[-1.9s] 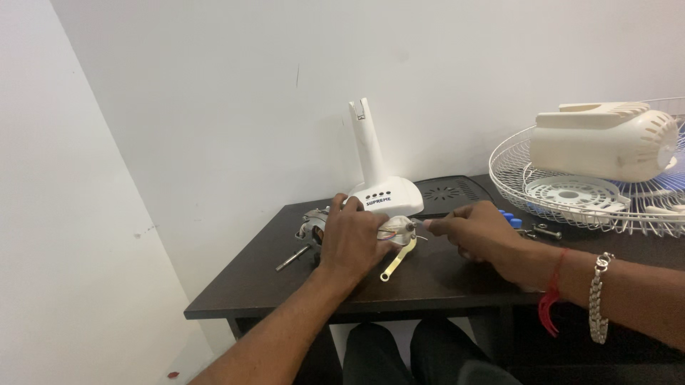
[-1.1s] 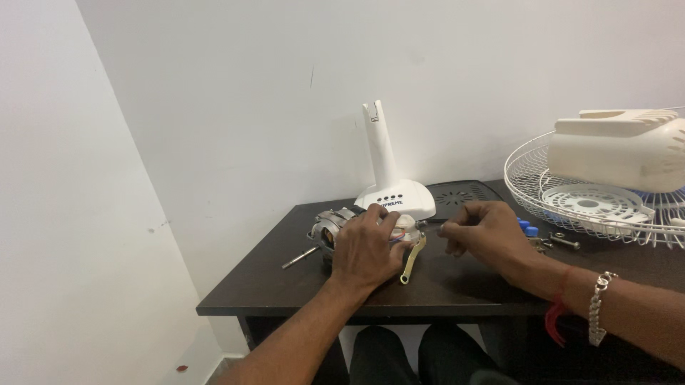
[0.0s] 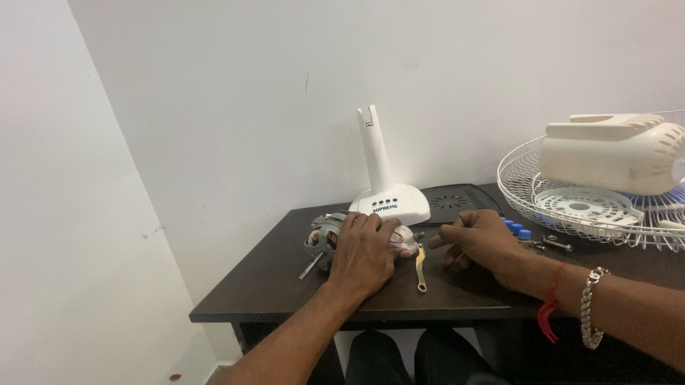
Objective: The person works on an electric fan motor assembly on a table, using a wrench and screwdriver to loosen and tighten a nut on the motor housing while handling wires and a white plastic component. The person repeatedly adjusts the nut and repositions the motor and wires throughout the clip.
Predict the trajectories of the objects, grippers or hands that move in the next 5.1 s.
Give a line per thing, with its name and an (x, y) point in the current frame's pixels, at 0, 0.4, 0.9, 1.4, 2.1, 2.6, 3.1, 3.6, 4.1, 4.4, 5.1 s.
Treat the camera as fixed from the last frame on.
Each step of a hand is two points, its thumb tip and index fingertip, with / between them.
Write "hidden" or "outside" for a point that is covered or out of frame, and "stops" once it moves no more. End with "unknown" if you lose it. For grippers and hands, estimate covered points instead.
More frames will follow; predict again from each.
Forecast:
right hand: (442, 232)/(450, 236) (442, 233)/(448, 238) (447, 244)/(460, 251) (443, 244)/(454, 249) (443, 247)/(437, 244) (432, 240)/(432, 234) (435, 249)/(440, 257) (440, 251)/(435, 245) (432, 240)/(438, 250) (440, 248)/(449, 252) (442, 255)/(450, 247)

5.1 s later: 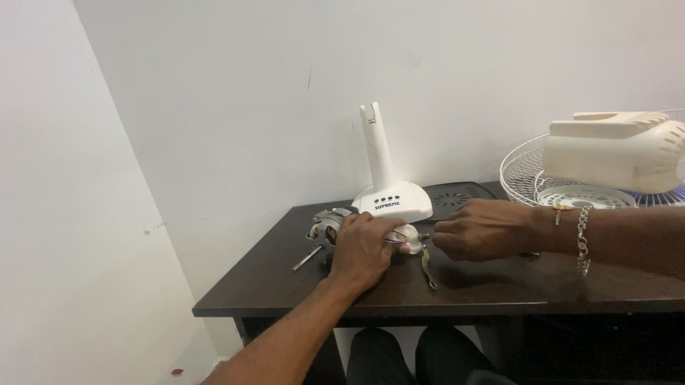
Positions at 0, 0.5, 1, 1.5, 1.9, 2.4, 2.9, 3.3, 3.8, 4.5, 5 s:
right hand: (444, 253)/(453, 246) (434, 241)/(440, 246) (437, 249)/(441, 242) (436, 249)/(445, 252) (438, 241)/(446, 246) (431, 245)/(434, 248) (430, 240)/(445, 243) (443, 245)/(442, 244) (440, 244)/(441, 246) (449, 252)/(431, 240) (444, 249)/(429, 236)

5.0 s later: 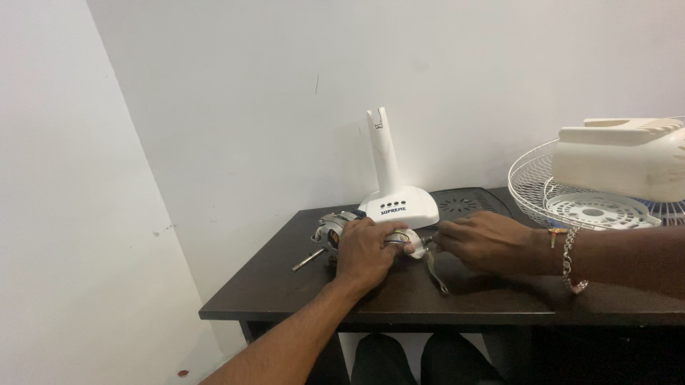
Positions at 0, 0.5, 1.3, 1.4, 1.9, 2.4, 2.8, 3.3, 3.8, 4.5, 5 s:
right hand: (450, 255)/(435, 242) (442, 248)/(446, 249) (438, 246)/(445, 255) (441, 243)/(444, 254) (442, 250)/(446, 245) (447, 259)/(448, 254) (453, 267)/(448, 259) (439, 259)/(440, 258) (436, 254)/(440, 258) (449, 253)/(447, 248) (454, 247)/(437, 245)

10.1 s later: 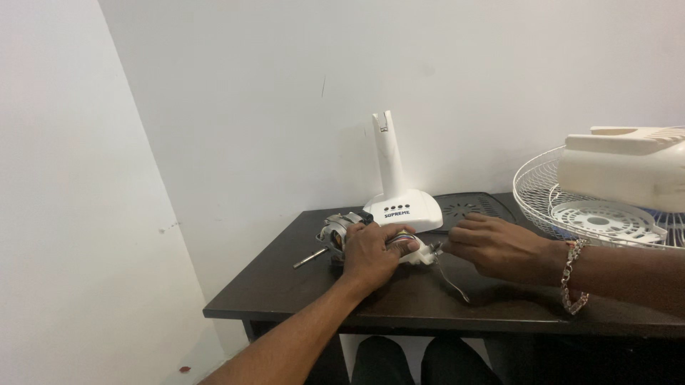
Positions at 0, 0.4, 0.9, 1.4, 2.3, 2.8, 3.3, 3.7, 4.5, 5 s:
grey metal fan motor: (338, 236) (339, 237) (338, 237) (339, 237) (335, 237) (333, 238) (336, 235) (336, 234) (352, 236) (345, 243)
white plastic neck joint with wires: (417, 251) (418, 253) (418, 253) (418, 252) (407, 233) (404, 229) (407, 229) (401, 225) (438, 206) (421, 188)
wrench-shaped brass link arm: (447, 280) (447, 282) (444, 283) (444, 282) (436, 260) (434, 255) (433, 252) (432, 249) (481, 251) hidden
thin metal screwdriver: (442, 250) (441, 251) (440, 252) (438, 251) (458, 218) (459, 228) (461, 242) (463, 257) stops
left hand: (417, 244)/(410, 236) (418, 245)/(412, 238) (417, 245)/(412, 236) (418, 246)/(411, 238) (408, 235)/(399, 219) (406, 233)/(396, 219) (405, 231)/(394, 215) (395, 223)/(390, 208) (343, 224)/(323, 208) (354, 223)/(345, 230)
right hand: (460, 258)/(443, 248) (464, 258)/(445, 248) (466, 249)/(436, 245) (459, 258)/(436, 247) (468, 220)/(454, 217) (421, 223)/(426, 246) (429, 251)/(432, 242) (426, 213)/(429, 219) (438, 207)/(448, 205) (422, 201)/(444, 181)

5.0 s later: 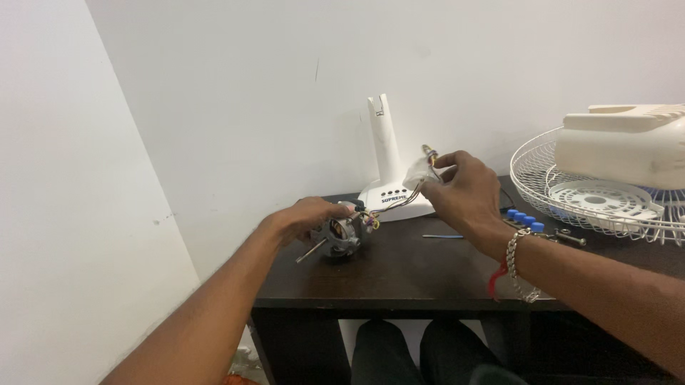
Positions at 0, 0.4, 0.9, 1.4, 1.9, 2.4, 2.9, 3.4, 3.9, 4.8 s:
grey metal fan motor: (344, 231) (341, 248) (343, 247) (347, 245) (346, 245) (339, 244) stops
white plastic neck joint with wires: (420, 174) (411, 171) (414, 192) (417, 201) (397, 223) (390, 237) (385, 239) (388, 246) (393, 230) (401, 233)
wrench-shaped brass link arm: hidden hidden hidden hidden (366, 205) (367, 210) (362, 213) (351, 210) hidden hidden
left hand: (353, 211)/(344, 218) (342, 214)/(343, 252) (344, 216)/(351, 250) (340, 219)/(350, 240) (336, 222)/(343, 231) (329, 227)/(339, 228) (321, 228)/(332, 226) stops
right hand: (420, 187)/(442, 167) (416, 187)/(430, 182) (414, 210)/(414, 197) (408, 229)/(411, 208) (400, 243)/(403, 212) (388, 252)/(394, 226) (383, 263)/(392, 225) (386, 266)/(390, 235) (380, 277)/(388, 223) (383, 270)/(396, 236)

